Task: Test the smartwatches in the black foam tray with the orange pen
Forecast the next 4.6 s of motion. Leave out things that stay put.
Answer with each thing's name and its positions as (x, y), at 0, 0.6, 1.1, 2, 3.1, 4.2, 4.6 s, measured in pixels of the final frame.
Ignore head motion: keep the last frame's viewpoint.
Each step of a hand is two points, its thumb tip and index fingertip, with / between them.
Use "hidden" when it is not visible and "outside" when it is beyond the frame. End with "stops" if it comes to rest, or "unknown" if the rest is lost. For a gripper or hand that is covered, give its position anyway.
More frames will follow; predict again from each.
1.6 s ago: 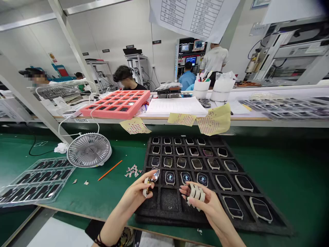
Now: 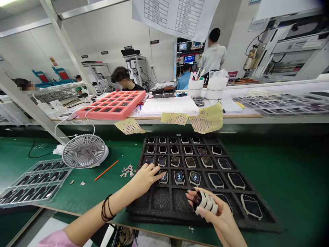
bunch of three silver smartwatches: (206, 204) (212, 209) (217, 212) (224, 215) (187, 201) (185, 201) (163, 199)
bunch of two silver smartwatches: (238, 204) (238, 204) (238, 204) (238, 204) (238, 204) (238, 204) (250, 202)
left hand: (152, 177)/(165, 174) (167, 174)/(180, 171) (159, 167)/(177, 163) (185, 172)/(198, 172) (144, 193)/(154, 180) (180, 207)/(186, 186) (163, 207)/(172, 192)
right hand: (200, 205)/(195, 189) (209, 210)/(201, 192) (215, 212)/(206, 194) (221, 216)/(214, 196) (176, 206)/(176, 189) (193, 192)/(188, 184) (240, 191)/(246, 195)

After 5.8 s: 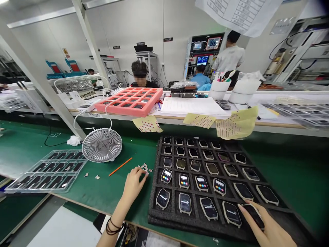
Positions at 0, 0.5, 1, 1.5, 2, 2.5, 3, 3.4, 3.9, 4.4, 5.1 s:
bunch of two silver smartwatches: (253, 216) (232, 203) (196, 205) (195, 209) (185, 220) (188, 206) (191, 202) (192, 204) (191, 201) (201, 202) (191, 206)
small SIM card: hidden (145, 167) (190, 207) (190, 217) hidden hidden hidden hidden hidden hidden hidden
small SIM card: hidden hidden hidden hidden hidden hidden (139, 176) (140, 177) (157, 177) (191, 195) (185, 210)
left hand: (145, 175)/(146, 175) (145, 171)/(148, 170) (186, 210)/(195, 214) (188, 220)/(194, 221) (185, 237)/(173, 216) (143, 171)/(142, 172) (139, 175)/(139, 178) (140, 177)/(139, 175) (157, 177)/(155, 181) (190, 197)/(190, 203) (190, 216)/(173, 204)
right hand: (242, 209)/(242, 201) (233, 190)/(221, 188) (197, 192)/(184, 189) (195, 198)/(182, 191) (184, 208)/(173, 198) (187, 196)/(179, 181) (191, 191)/(184, 178) (191, 194)/(186, 180) (193, 192)/(190, 177) (203, 198)/(207, 182) (191, 198)/(181, 181)

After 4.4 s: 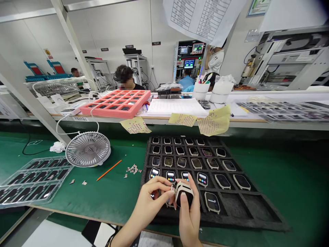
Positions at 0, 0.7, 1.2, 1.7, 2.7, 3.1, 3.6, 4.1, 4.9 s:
bunch of two silver smartwatches: (184, 195) (175, 200) (173, 211) (182, 196) (185, 216) (194, 209) (201, 210) (199, 212) (195, 211)
small SIM card: (173, 189) (168, 204) hidden hidden hidden hidden hidden hidden hidden
left hand: (172, 191)/(173, 197) (173, 209)/(158, 200) (175, 227)/(179, 191) (170, 205)/(184, 186) (174, 220)/(191, 202) (154, 203)/(158, 184) (156, 175)/(158, 163) (146, 195)/(155, 186) (170, 209)/(177, 195)
right hand: (184, 191)/(189, 176) (173, 192)/(166, 177) (167, 207)/(157, 194) (178, 192)/(183, 169) (181, 232)/(174, 208) (192, 218)/(185, 197) (201, 215)/(192, 197) (199, 220)/(191, 201) (189, 225)/(183, 202)

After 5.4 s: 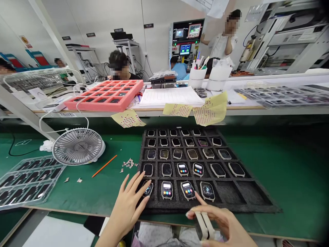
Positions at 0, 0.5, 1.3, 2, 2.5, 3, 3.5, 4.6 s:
orange pen: (104, 166) (104, 166) (104, 166) (104, 166) (104, 166) (104, 166) (106, 164) (157, 185)
silver smartwatch: (148, 169) (148, 169) (148, 169) (148, 169) (148, 169) (148, 169) (148, 169) (163, 177)
bunch of two silver smartwatches: (205, 225) (212, 214) (220, 218) (242, 195) (258, 198) (246, 191) (237, 193) (237, 193)
left hand: (145, 196)/(152, 181) (137, 198)/(146, 185) (138, 198)/(147, 185) (232, 209)/(239, 186) (248, 202)/(262, 188) (213, 189)/(213, 175) (107, 164)/(108, 162) (153, 186)/(158, 199)
right hand: (199, 240)/(189, 213) (205, 224)/(198, 202) (216, 229)/(205, 204) (240, 197)/(228, 183) (263, 200)/(242, 183) (249, 184)/(242, 179) (163, 170)/(161, 170) (158, 165)/(162, 171)

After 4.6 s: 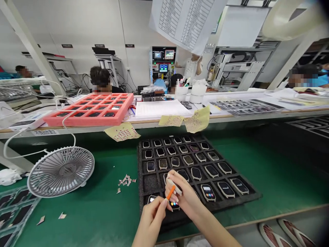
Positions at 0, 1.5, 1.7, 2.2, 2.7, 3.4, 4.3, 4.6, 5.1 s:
orange pen: (169, 196) (160, 191) (151, 188) (122, 190) (117, 194) (165, 194) (165, 194) (153, 188) (119, 183)
silver smartwatch: (174, 187) (172, 186) (160, 185) (149, 183) (152, 182) stops
silver smartwatch: hidden hidden hidden hidden (164, 180) (172, 185) (172, 187) (167, 187) (169, 173)
left hand: (166, 199)/(170, 212) (159, 192)/(163, 207) (158, 187)/(157, 197) (128, 187)/(124, 201) (121, 191)/(118, 200) (163, 195)/(165, 212) (164, 196)/(167, 210) (158, 188)/(158, 202) (127, 181)/(124, 194)
right hand: (167, 175)/(171, 181) (166, 173)/(168, 181) (156, 180)/(155, 178) (148, 181)/(145, 179) (163, 179)/(161, 176) (166, 172)/(167, 177) (166, 173)/(169, 181) (164, 174)/(165, 177) (167, 172)/(166, 169)

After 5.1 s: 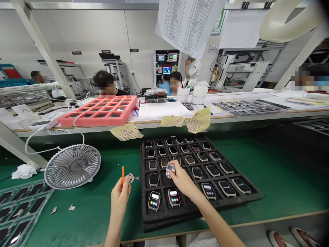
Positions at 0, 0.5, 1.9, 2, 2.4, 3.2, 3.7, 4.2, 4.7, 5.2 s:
orange pen: (123, 178) (124, 187) (173, 187) (174, 186) (175, 186) (176, 187) (168, 182) (121, 180) (119, 186) (127, 175)
silver smartwatch: (183, 174) (182, 173) (180, 180) (181, 180) (182, 180) (182, 182) (177, 184) (188, 168) (184, 173) (184, 173)
left hand: (131, 177)/(128, 189) (128, 184)/(127, 191) (174, 188)/(176, 200) (174, 187)/(176, 200) (175, 186)/(178, 198) (177, 188)/(179, 201) (172, 181)/(170, 194) (128, 176)/(124, 190) (124, 183)/(122, 191) (128, 177)/(128, 186)
right hand: (169, 171)/(167, 168) (180, 172)/(178, 173) (176, 171)/(175, 173) (177, 171)/(176, 176) (177, 169)/(180, 180) (178, 172)/(180, 181) (175, 174)/(174, 175) (186, 163)/(185, 162) (217, 183)/(213, 170) (246, 193)/(244, 178)

